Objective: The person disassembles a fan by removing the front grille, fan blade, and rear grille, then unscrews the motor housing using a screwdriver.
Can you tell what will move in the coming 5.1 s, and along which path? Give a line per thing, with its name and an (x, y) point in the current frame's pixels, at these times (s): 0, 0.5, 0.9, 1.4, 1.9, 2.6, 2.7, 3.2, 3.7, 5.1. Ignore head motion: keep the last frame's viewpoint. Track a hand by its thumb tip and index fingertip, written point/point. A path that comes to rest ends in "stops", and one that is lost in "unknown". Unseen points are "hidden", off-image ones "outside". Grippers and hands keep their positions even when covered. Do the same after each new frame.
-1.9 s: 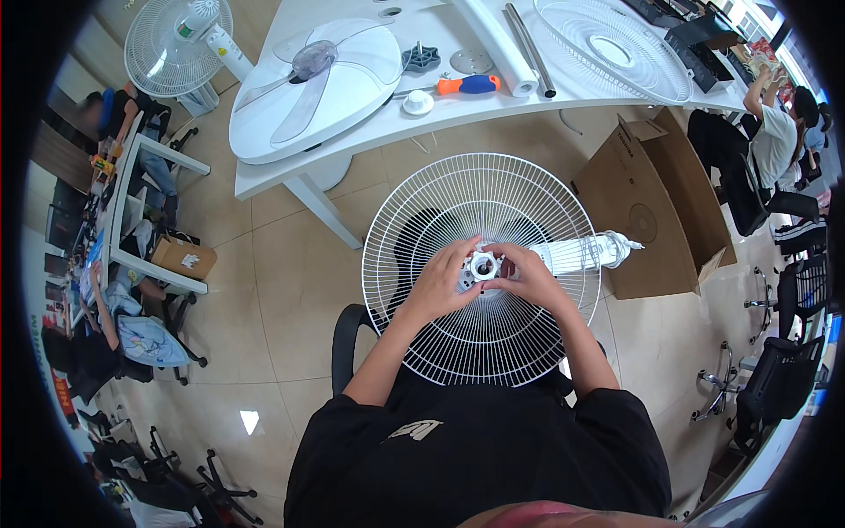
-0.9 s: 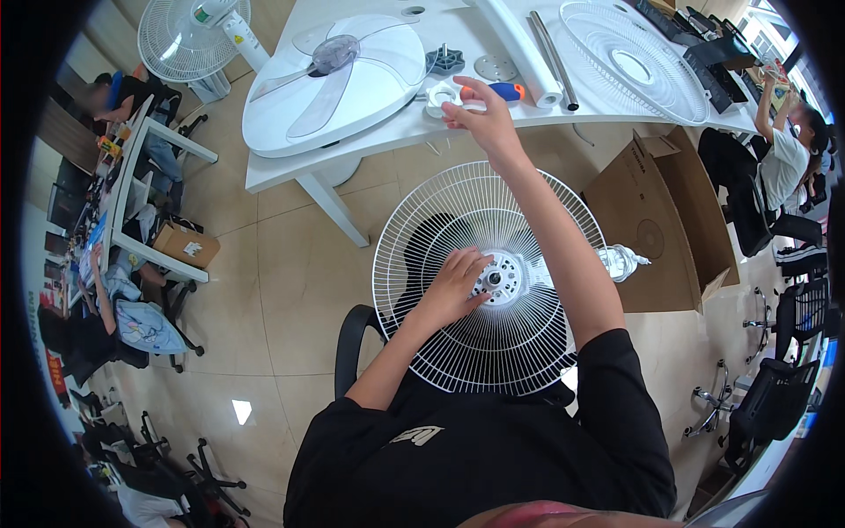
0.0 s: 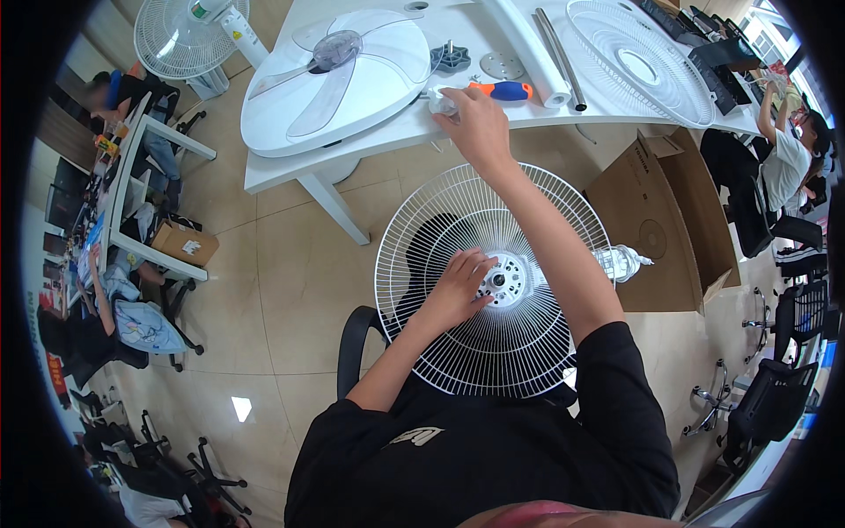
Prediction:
white star-shaped lock nut: (444, 102) (447, 90) (422, 93) (441, 94) (454, 67) (449, 73) stops
round white blade cap: (440, 105) (440, 105) (417, 108) (445, 101) hidden hidden hidden hidden hidden hidden
left hand: (489, 299)/(496, 260) (490, 295)/(492, 258) (490, 296)/(492, 260) (489, 298)/(492, 260) (490, 298)/(494, 260) (486, 297)/(486, 258) (486, 295)/(485, 256) (491, 289)/(494, 266) (448, 269)/(438, 238) (368, 240)/(372, 224)
right hand: (440, 117)/(447, 93) (447, 113)/(452, 101) (423, 115)/(430, 97) (440, 108)/(450, 89) (450, 80)/(458, 64) (481, 114)/(489, 101) (505, 185)/(510, 175) (504, 292)/(507, 271) (608, 267)/(628, 249) (620, 270)/(606, 264)

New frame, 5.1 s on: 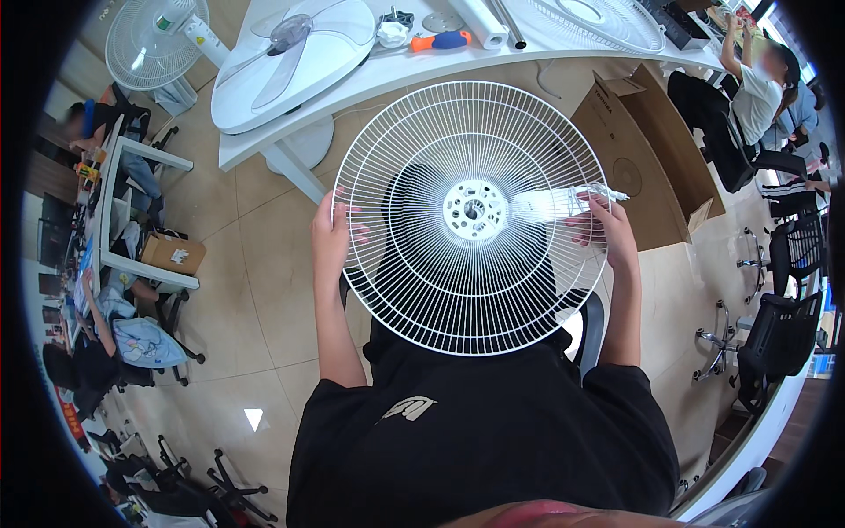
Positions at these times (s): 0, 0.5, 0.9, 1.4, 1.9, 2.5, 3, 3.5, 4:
white wire rear fan grille: (474, 211) (507, 183) (566, 71) (601, 11) (591, 7) (582, 8) stops
white fan motor housing with neck: (526, 207) (526, 207) (525, 212) (520, 216) (520, 210) (511, 234) (486, 247) (510, 248) (511, 246)
left hand: (340, 202)/(343, 189) (366, 210)/(377, 190) (477, 221)/(478, 211) (478, 230)/(479, 225) (487, 229)/(485, 224) (486, 250)/(485, 245) (442, 252)/(442, 249) (474, 268)/(461, 227) (475, 258)/(466, 242)
right hand: (593, 200)/(579, 197) (636, 206)/(620, 194) (670, 162)/(654, 146) (655, 70)/(646, 72) (639, 49)/(642, 58) (508, 271)/(492, 217) (470, 285)/(464, 237) (500, 277)/(497, 233) (496, 220)/(492, 195)

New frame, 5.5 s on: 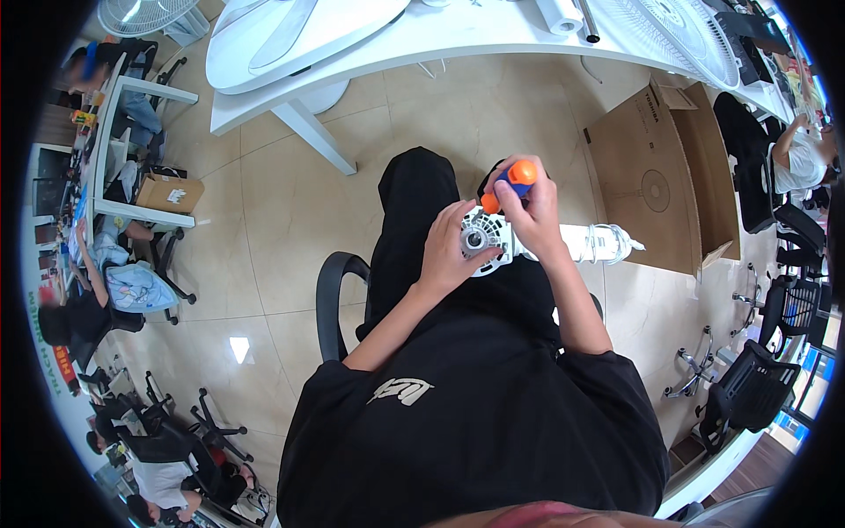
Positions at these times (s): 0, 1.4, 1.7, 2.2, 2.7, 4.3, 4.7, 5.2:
orange and blue screwdriver: (510, 183) (480, 191) (476, 190) (476, 190) (478, 195) (479, 200) stops
right hand: (494, 184)/(502, 169) (467, 201)/(466, 168) (466, 200)/(467, 173) (465, 201)/(470, 174) (463, 210)/(464, 176) (455, 207)/(471, 182) (461, 206)/(466, 186) (472, 196)/(467, 181)

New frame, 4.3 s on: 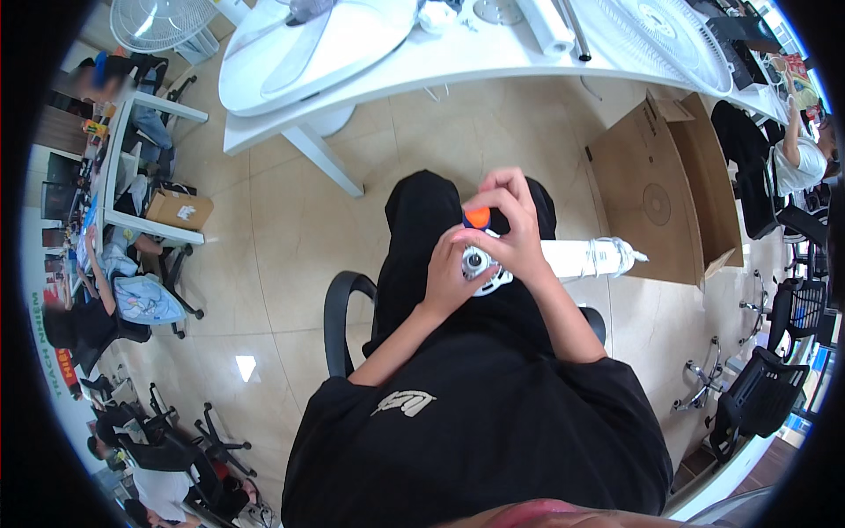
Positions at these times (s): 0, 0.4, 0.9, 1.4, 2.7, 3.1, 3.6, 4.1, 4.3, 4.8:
orange and blue screwdriver: (477, 220) (475, 224) (476, 221) (477, 215) (484, 213) (480, 222) (490, 204) (490, 207) (489, 200) (490, 196)
right hand: (457, 229)/(471, 205) (463, 228)/(467, 209) (473, 218)/(468, 204) (464, 224)/(465, 200) (469, 226)/(477, 198) (467, 227)/(471, 198) (485, 210)/(484, 185) (484, 208)/(488, 177) (488, 202)/(492, 165) (493, 194)/(490, 158)

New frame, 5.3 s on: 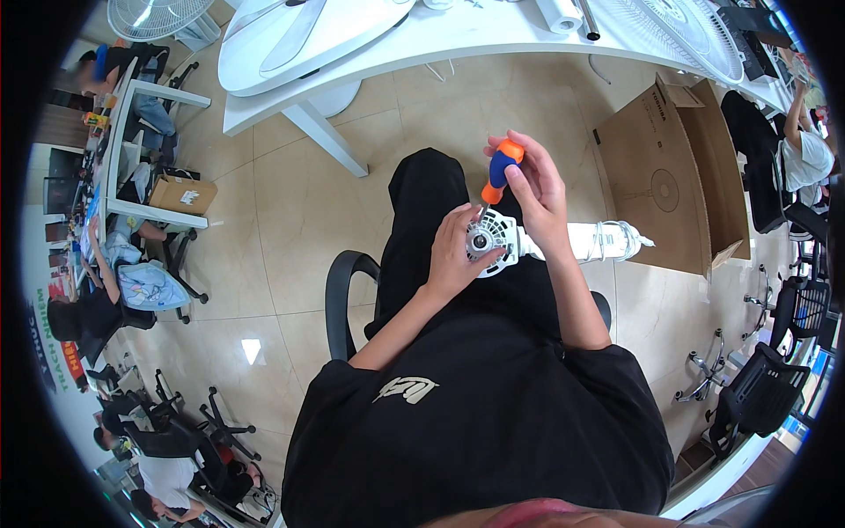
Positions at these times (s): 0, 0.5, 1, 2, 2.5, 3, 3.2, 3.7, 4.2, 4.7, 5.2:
orange and blue screwdriver: (502, 170) (506, 170) (505, 172) (482, 189) (470, 199) stops
left hand: (499, 250)/(478, 209) (484, 241)/(478, 210) (475, 226)/(478, 216) (455, 237)/(459, 225) stops

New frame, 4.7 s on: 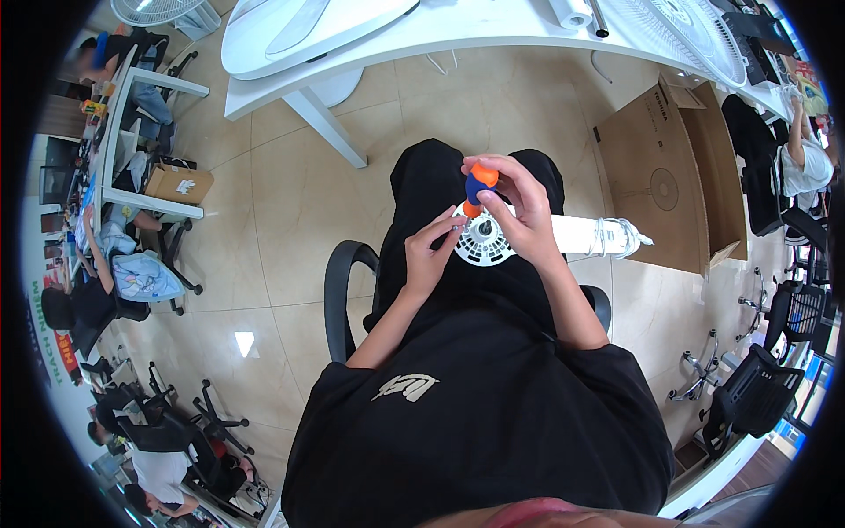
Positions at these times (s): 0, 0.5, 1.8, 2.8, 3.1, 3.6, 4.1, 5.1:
right hand: (481, 194)/(477, 162) (476, 196)/(469, 164) (471, 195)/(467, 173) (477, 179)/(470, 162) (485, 172)/(472, 156) (488, 164)/(474, 147) (469, 185)/(475, 152) (481, 178)/(485, 143)

